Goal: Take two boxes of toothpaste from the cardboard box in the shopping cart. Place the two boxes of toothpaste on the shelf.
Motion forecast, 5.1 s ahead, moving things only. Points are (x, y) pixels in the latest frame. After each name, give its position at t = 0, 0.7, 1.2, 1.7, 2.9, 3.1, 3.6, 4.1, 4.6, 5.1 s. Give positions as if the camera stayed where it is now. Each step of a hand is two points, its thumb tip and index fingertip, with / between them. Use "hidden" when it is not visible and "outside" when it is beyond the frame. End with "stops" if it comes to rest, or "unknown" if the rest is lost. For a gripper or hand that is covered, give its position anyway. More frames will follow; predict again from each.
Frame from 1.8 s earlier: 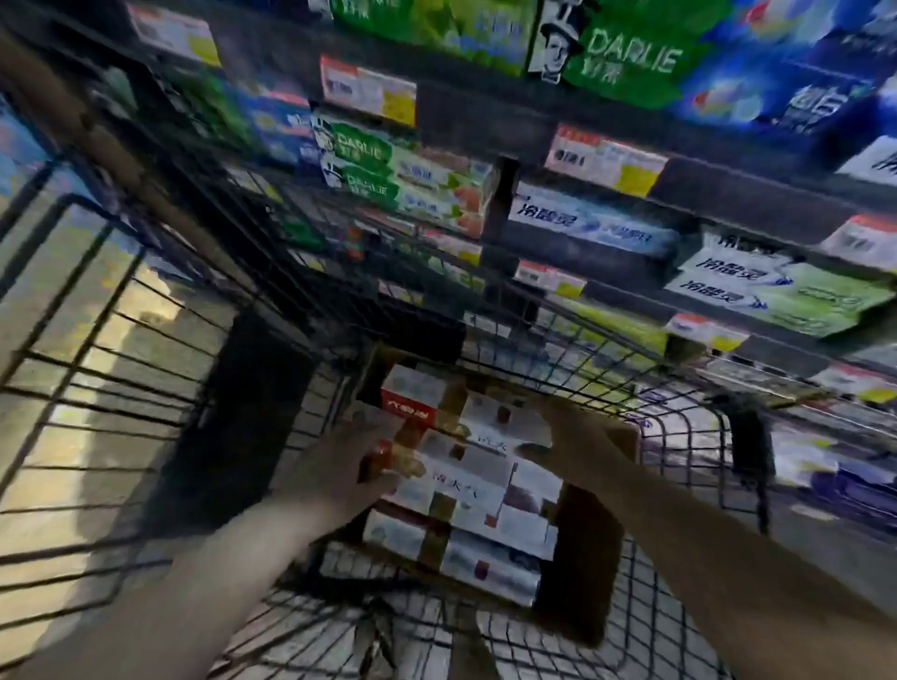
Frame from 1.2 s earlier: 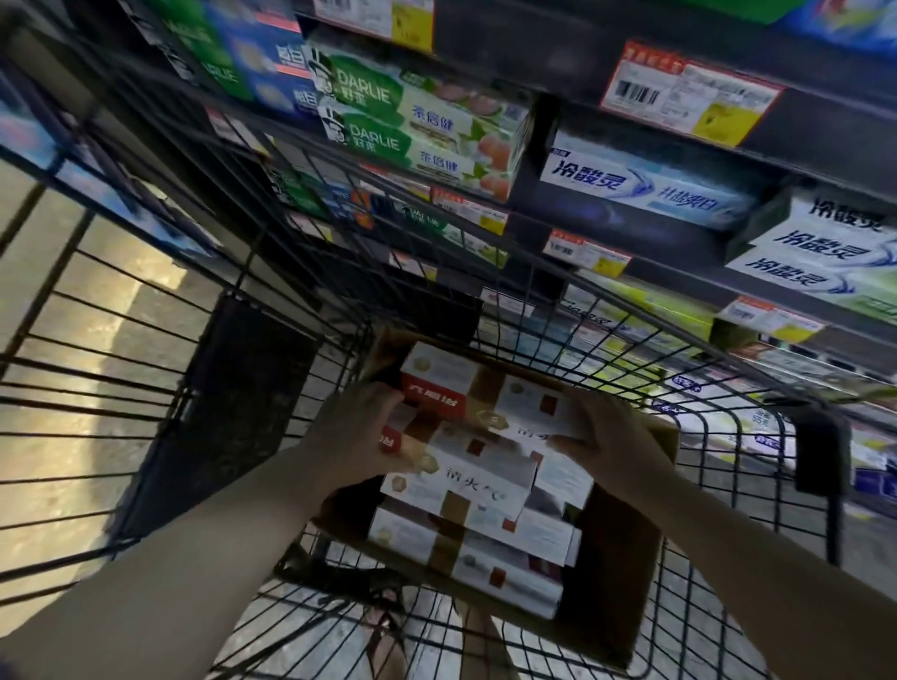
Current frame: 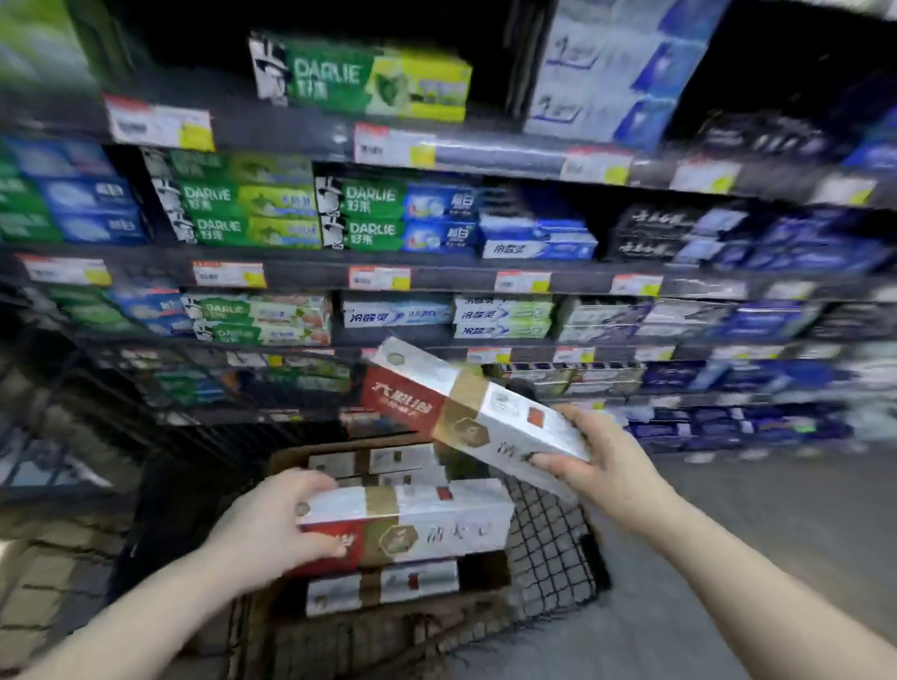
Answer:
red, gold and white toothpaste box: (474, 418) outside outside outside outside outside outside outside outside outside
red, gold and white toothpaste box: (406, 524) outside outside outside outside outside outside outside outside outside
left hand: (349, 552)/(346, 486) outside outside outside outside outside outside outside outside outside
right hand: (528, 453)/(537, 413) outside unknown

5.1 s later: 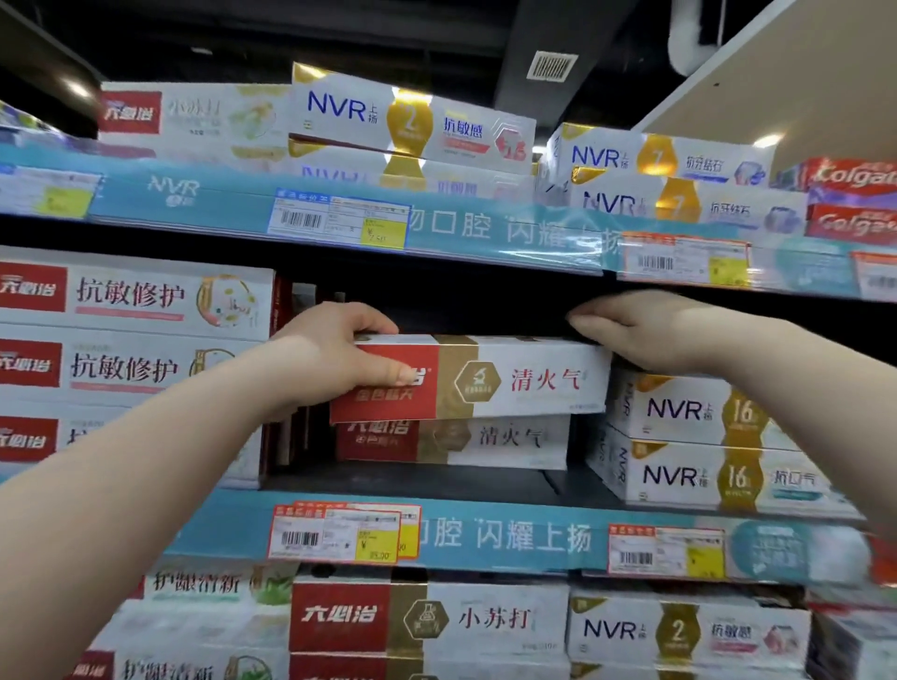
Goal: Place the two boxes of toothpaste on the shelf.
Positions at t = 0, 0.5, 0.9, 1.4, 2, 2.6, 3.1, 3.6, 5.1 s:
red, gold and white toothpaste box: (451, 440) (451, 440) (451, 440) (451, 433) (452, 431) (446, 422) (450, 421) (492, 465) hidden
red, gold and white toothpaste box: (471, 377) (461, 375) (460, 371) (454, 370) (457, 371) (451, 364) (455, 367) (490, 409) hidden
left hand: (422, 373)/(407, 335) (412, 363)/(402, 328) (399, 393)/(361, 302) (393, 391)/(355, 346) (384, 400)/(364, 370) (383, 416)/(370, 376) (420, 404)/(380, 360) (280, 540)/(253, 489) unknown
right hand: (567, 316)/(555, 309) (541, 387)/(547, 335) (540, 400)/(549, 353) (536, 415)/(556, 345) (522, 435)/(538, 397) (512, 438)/(530, 389) (498, 417)/(527, 359) (379, 525)/(365, 443) unknown

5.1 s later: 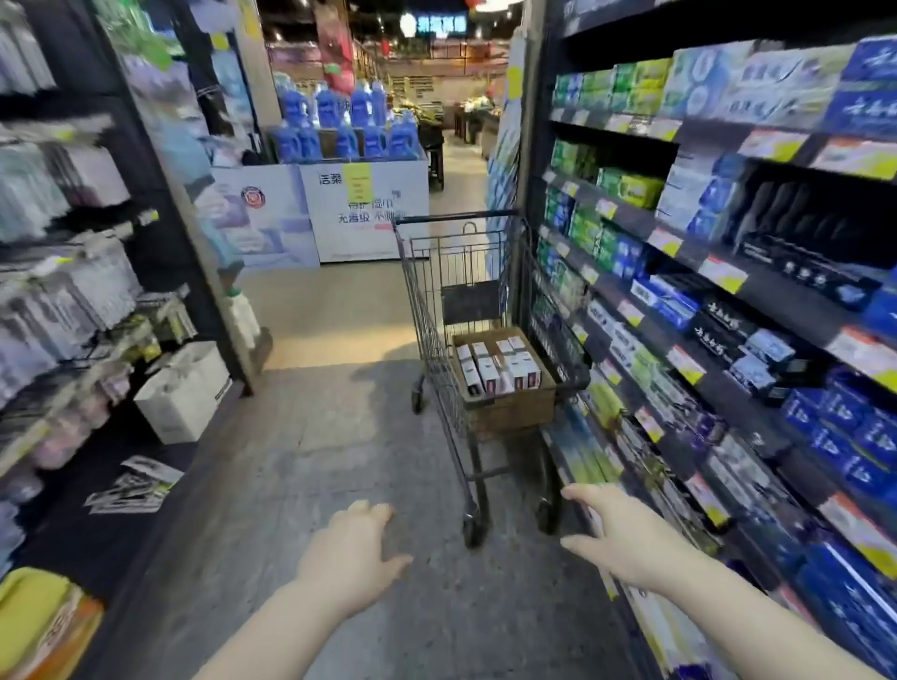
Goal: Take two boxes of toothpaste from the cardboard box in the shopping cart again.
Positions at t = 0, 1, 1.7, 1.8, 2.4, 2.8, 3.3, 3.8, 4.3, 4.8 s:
red, gold and white toothpaste box: (485, 365) (485, 365) (485, 365) (485, 365) (486, 361) (502, 357) (540, 368) (531, 347) (539, 296) (515, 290)
red, gold and white toothpaste box: (510, 363) (510, 363) (510, 363) (510, 363) (510, 363) (510, 363) (509, 368) (502, 350) (506, 304) (500, 312)
left hand: (415, 549)/(397, 506) (439, 325)/(438, 319) (474, 321)/(479, 318) (474, 323)/(481, 319) (482, 334)/(495, 330) (494, 323)/(499, 326) (499, 349)/(518, 340) (489, 345)/(509, 330) (490, 283)/(511, 291) (486, 281)/(514, 278)
right hand: (558, 531)/(557, 480) (483, 326)/(491, 321) (486, 346)/(502, 349) (482, 349)/(499, 354) (483, 370)/(503, 370) (498, 353)/(516, 355) (523, 364)/(543, 360) (522, 342)/(536, 339) (519, 289)/(540, 292) (472, 296)/(485, 263)

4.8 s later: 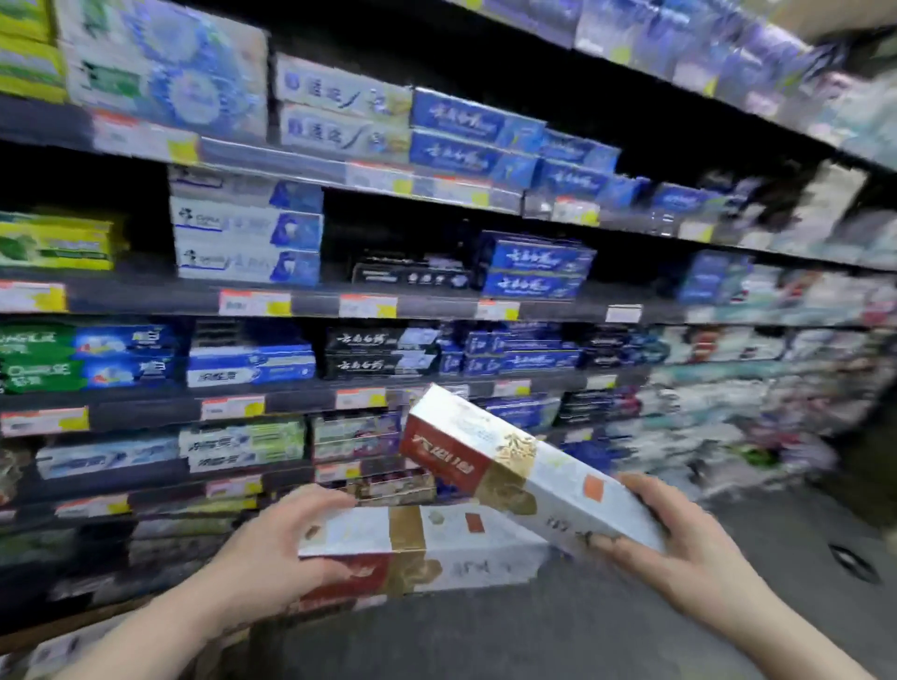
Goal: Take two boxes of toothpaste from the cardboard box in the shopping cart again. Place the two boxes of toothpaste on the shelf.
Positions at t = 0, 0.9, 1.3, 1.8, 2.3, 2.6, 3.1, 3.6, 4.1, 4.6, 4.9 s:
red, gold and white toothpaste box: (530, 480) outside outside outside outside outside (861, 229) (844, 231) stops
red, gold and white toothpaste box: (421, 552) outside outside outside outside outside outside outside outside (865, 211) (863, 211)
left hand: (359, 564)/(365, 500) outside outside outside outside (891, 281)/(881, 265) outside/(861, 264) outside/(883, 256) (896, 219)/(888, 201) (846, 204)/(845, 190) (845, 209)/(839, 180)
right hand: (587, 550)/(586, 490) outside outside outside outside outside (866, 228)/(852, 220) (849, 232)/(836, 222) outside/(896, 192) (881, 222)/(877, 200) (872, 220)/(879, 192)

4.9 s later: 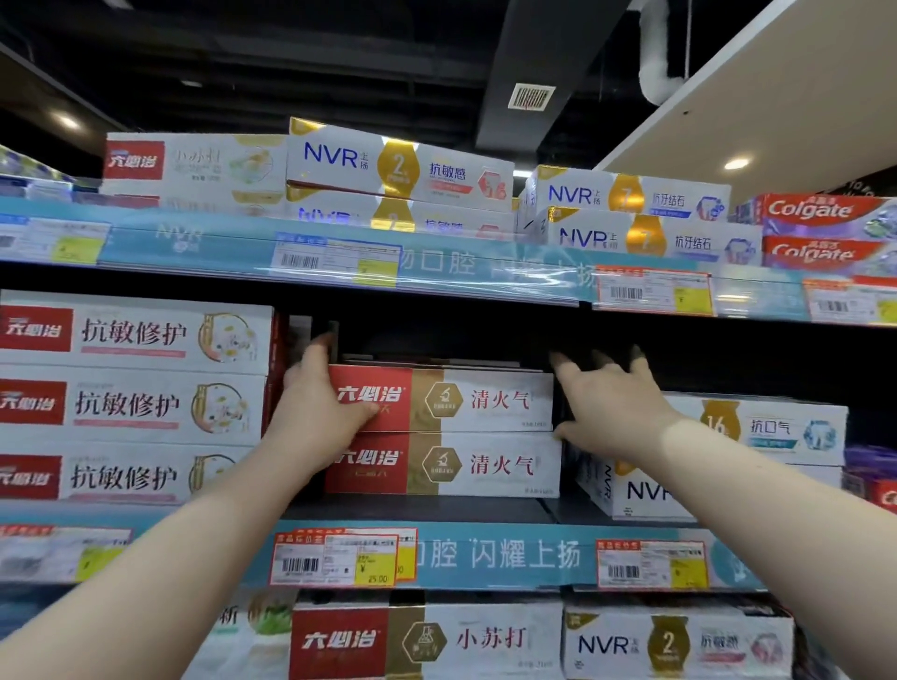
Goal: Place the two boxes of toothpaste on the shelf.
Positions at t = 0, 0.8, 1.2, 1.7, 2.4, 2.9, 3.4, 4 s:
red, gold and white toothpaste box: (443, 464) (441, 464) (442, 461) (454, 467) (449, 505) hidden hidden hidden
red, gold and white toothpaste box: (442, 400) (442, 400) (443, 398) (454, 402) (438, 433) hidden hidden hidden
left hand: (380, 400)/(329, 332) (373, 430)/(357, 397) (370, 422)/(348, 393) (417, 421)/(352, 366) outside unknown
right hand: (555, 418)/(549, 345) (535, 438)/(549, 344) (531, 435)/(546, 346) (538, 439)/(545, 352) outside/(106, 634) unknown

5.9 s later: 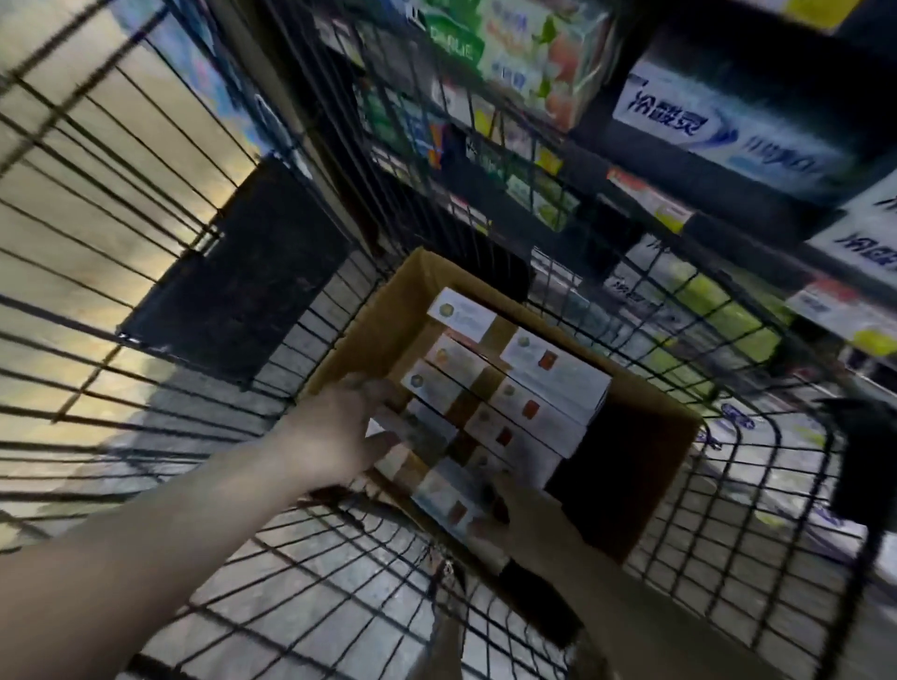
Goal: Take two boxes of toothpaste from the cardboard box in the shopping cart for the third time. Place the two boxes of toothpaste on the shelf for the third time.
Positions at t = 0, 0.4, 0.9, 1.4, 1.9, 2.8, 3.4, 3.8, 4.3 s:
red, gold and white toothpaste box: (435, 484) (427, 450) (430, 430) (604, 415) (626, 432) hidden hidden hidden hidden
red, gold and white toothpaste box: (519, 353) (519, 353) (519, 353) (500, 346) (493, 370) hidden hidden hidden hidden
left hand: (401, 430)/(406, 387) (390, 434)/(393, 390) (385, 412)/(385, 378) (480, 351)/(487, 299) (463, 373)/(462, 327) unknown
right hand: (470, 499)/(474, 472) (469, 465)/(465, 453) (469, 484)/(489, 430) (617, 492)/(658, 443) (641, 544)/(691, 474) unknown

